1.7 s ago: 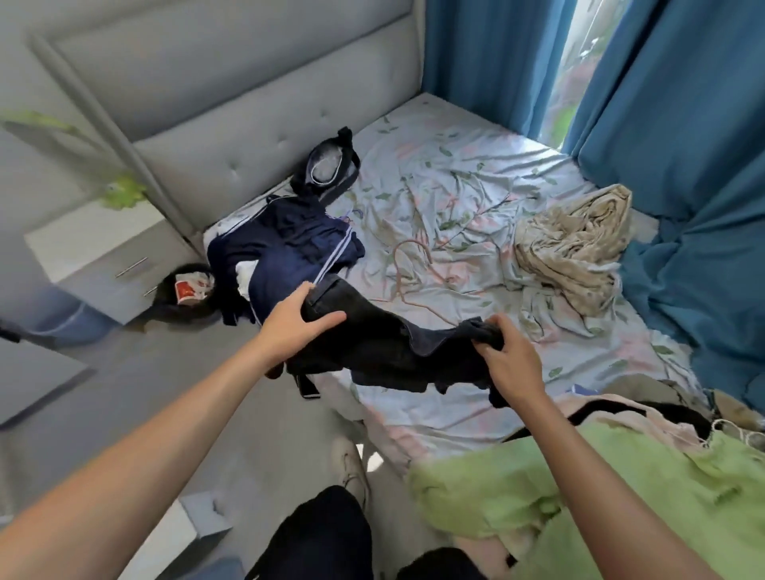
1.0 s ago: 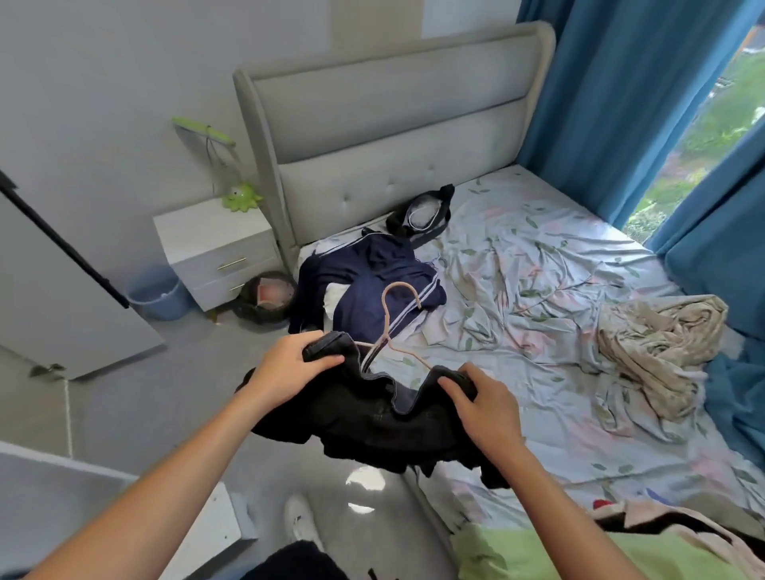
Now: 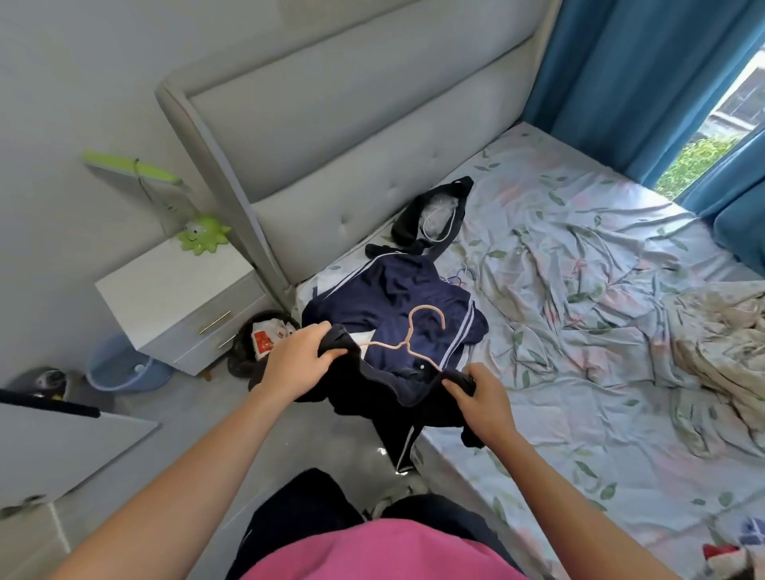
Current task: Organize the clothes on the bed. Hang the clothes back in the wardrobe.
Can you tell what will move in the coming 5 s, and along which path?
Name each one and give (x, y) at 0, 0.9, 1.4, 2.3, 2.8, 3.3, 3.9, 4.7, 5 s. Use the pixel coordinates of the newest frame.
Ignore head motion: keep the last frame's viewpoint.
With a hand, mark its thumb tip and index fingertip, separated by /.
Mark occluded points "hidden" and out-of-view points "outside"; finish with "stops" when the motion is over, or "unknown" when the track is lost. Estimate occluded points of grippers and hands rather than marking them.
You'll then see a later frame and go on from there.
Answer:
black pleated skirt on hanger: (380, 398) (370, 277) (406, 273) (485, 388) stops
left hand: (345, 347)/(325, 348) (380, 248)/(366, 243) (406, 249)/(409, 243) (580, 502)/(606, 489) outside outside outside outside outside
right hand: (447, 382)/(467, 391) (427, 294)/(432, 300) (448, 293)/(461, 291) outside outside outside outside outside outside

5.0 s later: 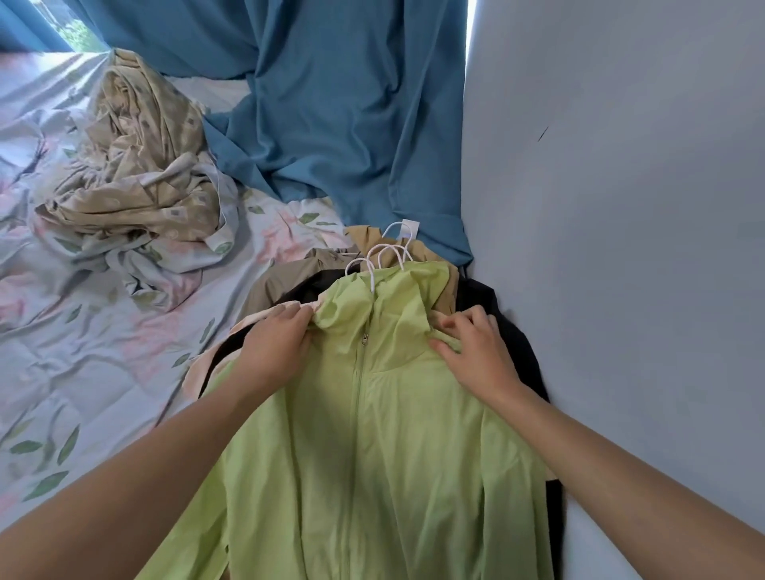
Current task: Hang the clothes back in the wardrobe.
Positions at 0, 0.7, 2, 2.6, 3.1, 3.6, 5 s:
lime green zip jacket on hanger: (365, 442) (363, 461) outside hidden hidden hidden hidden
pale beige-pink long-sleeve top on hanger: (263, 342) (251, 350) outside hidden hidden hidden hidden
left hand: (303, 334)/(305, 329) (320, 352)/(330, 328) outside unknown
right hand: (431, 341)/(443, 329) (420, 359)/(436, 366) outside unknown

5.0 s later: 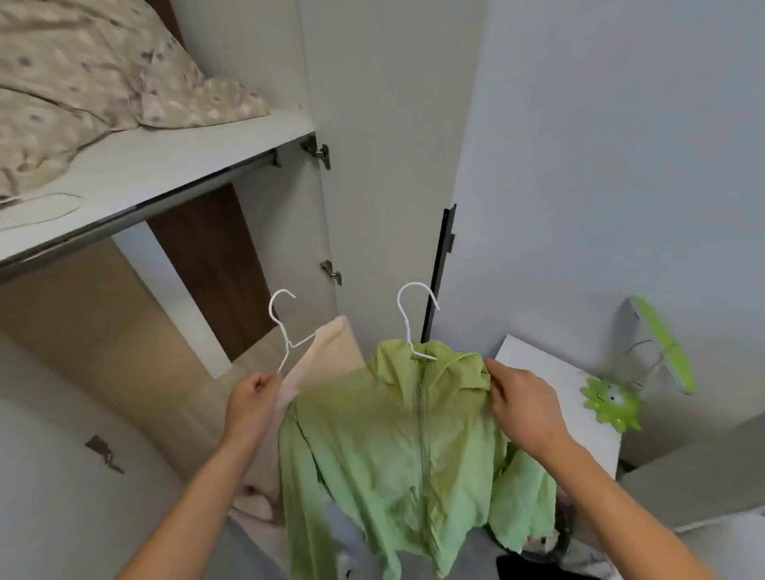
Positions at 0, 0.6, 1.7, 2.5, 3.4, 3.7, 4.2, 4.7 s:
lime green zip jacket on hanger: (412, 448) (342, 294) (303, 268) (289, 255) (268, 274) (268, 283) (272, 278) (269, 271)
pale beige-pink long-sleeve top on hanger: (317, 377) (270, 317) (264, 284) (225, 294) (212, 319) (226, 319) (242, 301) (244, 278)
left hand: (276, 377)/(273, 397) (260, 287)/(266, 302) (238, 256)/(243, 258) (176, 277)/(181, 287) (221, 294)/(207, 303) (226, 292)/(215, 307) (241, 278)/(232, 285) (216, 267)/(223, 285)
right hand: (495, 384)/(479, 380) (363, 269)/(363, 274) (272, 232)/(278, 235) (298, 234)/(289, 233) (281, 233)/(274, 240) (289, 246)/(272, 237) (231, 263)/(240, 267) (259, 246)/(250, 249)

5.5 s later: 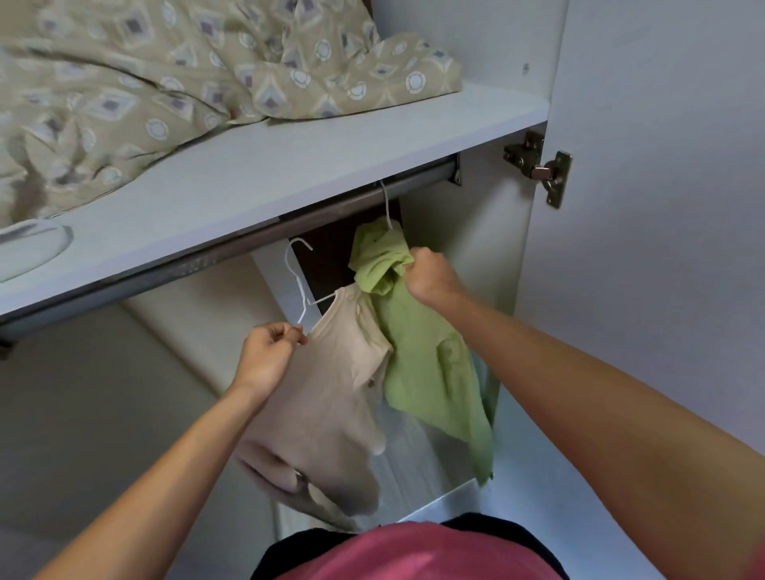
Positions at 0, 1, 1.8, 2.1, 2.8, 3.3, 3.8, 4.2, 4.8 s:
lime green zip jacket on hanger: (428, 347) (424, 348) (442, 330) (456, 330) stops
pale beige-pink long-sleeve top on hanger: (323, 401) (363, 370) (417, 369) (430, 356) stops
left hand: (297, 327)/(306, 345) (329, 276)/(341, 278) (413, 262)/(418, 262) (411, 274)/(410, 279) outside unknown
right hand: (412, 264)/(406, 269) (448, 333)/(429, 316) (459, 349)/(459, 325) (474, 344)/(476, 318) (329, 540)/(313, 492) unknown

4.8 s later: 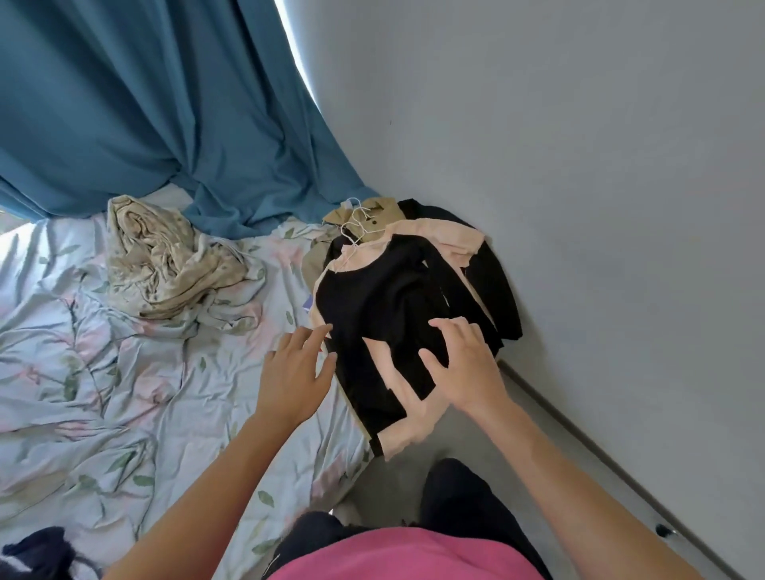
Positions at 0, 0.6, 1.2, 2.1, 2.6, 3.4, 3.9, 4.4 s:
black long-sleeve top on hanger: (388, 311) (388, 311) (401, 300) (410, 259) (373, 395) outside outside outside
peach pink T-shirt on hanger: (400, 383) (400, 383) (380, 367) (435, 333) (373, 358) outside outside outside
left hand: (331, 353)/(327, 332) (359, 262)/(347, 254) (343, 272)/(334, 262) (354, 234)/(351, 251) (294, 417)/(321, 484) unknown
right hand: (423, 349)/(432, 322) (415, 237)/(408, 224) (400, 230)/(404, 227) (402, 190)/(411, 189) (304, 306)/(308, 276) unknown

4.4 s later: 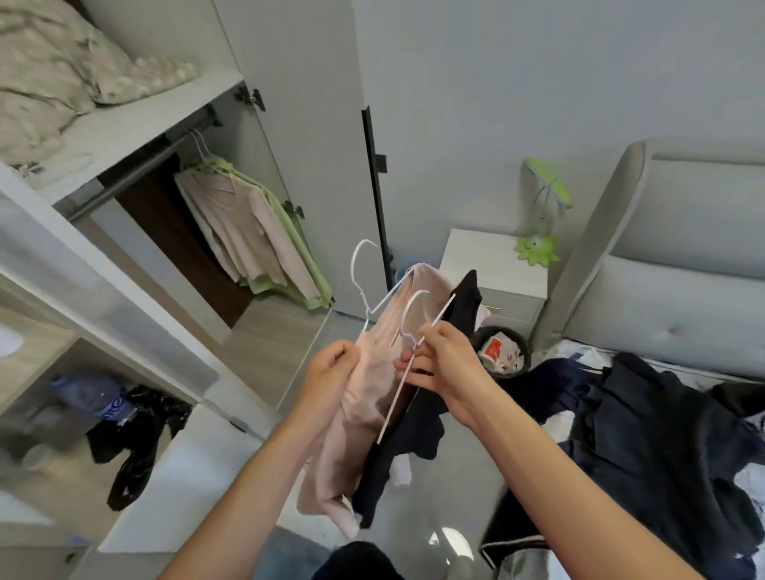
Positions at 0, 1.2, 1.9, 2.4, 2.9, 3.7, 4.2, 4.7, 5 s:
black long-sleeve top on hanger: (418, 413) (308, 210) (282, 174) (268, 181) (244, 191) (237, 182) (253, 166) (239, 155) (255, 156)
peach pink T-shirt on hanger: (365, 401) (291, 262) (256, 232) (247, 231) (230, 238) (226, 232) (247, 209) (245, 204) (245, 203)
left hand: (362, 347)/(353, 371) (269, 226)/(272, 231) (212, 189)/(223, 204) (192, 188)/(201, 200) (171, 187)/(180, 197) (195, 182)/(200, 191) (214, 166)/(219, 174) (218, 177)/(222, 185) (203, 198)/(198, 203)
right hand: (425, 333)/(415, 337) (305, 197)/(300, 207) (245, 177)/(244, 181) (214, 170)/(209, 173) (196, 169)/(191, 175) (219, 182)/(220, 178) (235, 169)/(231, 165) (241, 175)/(238, 170) (229, 175)/(224, 170)

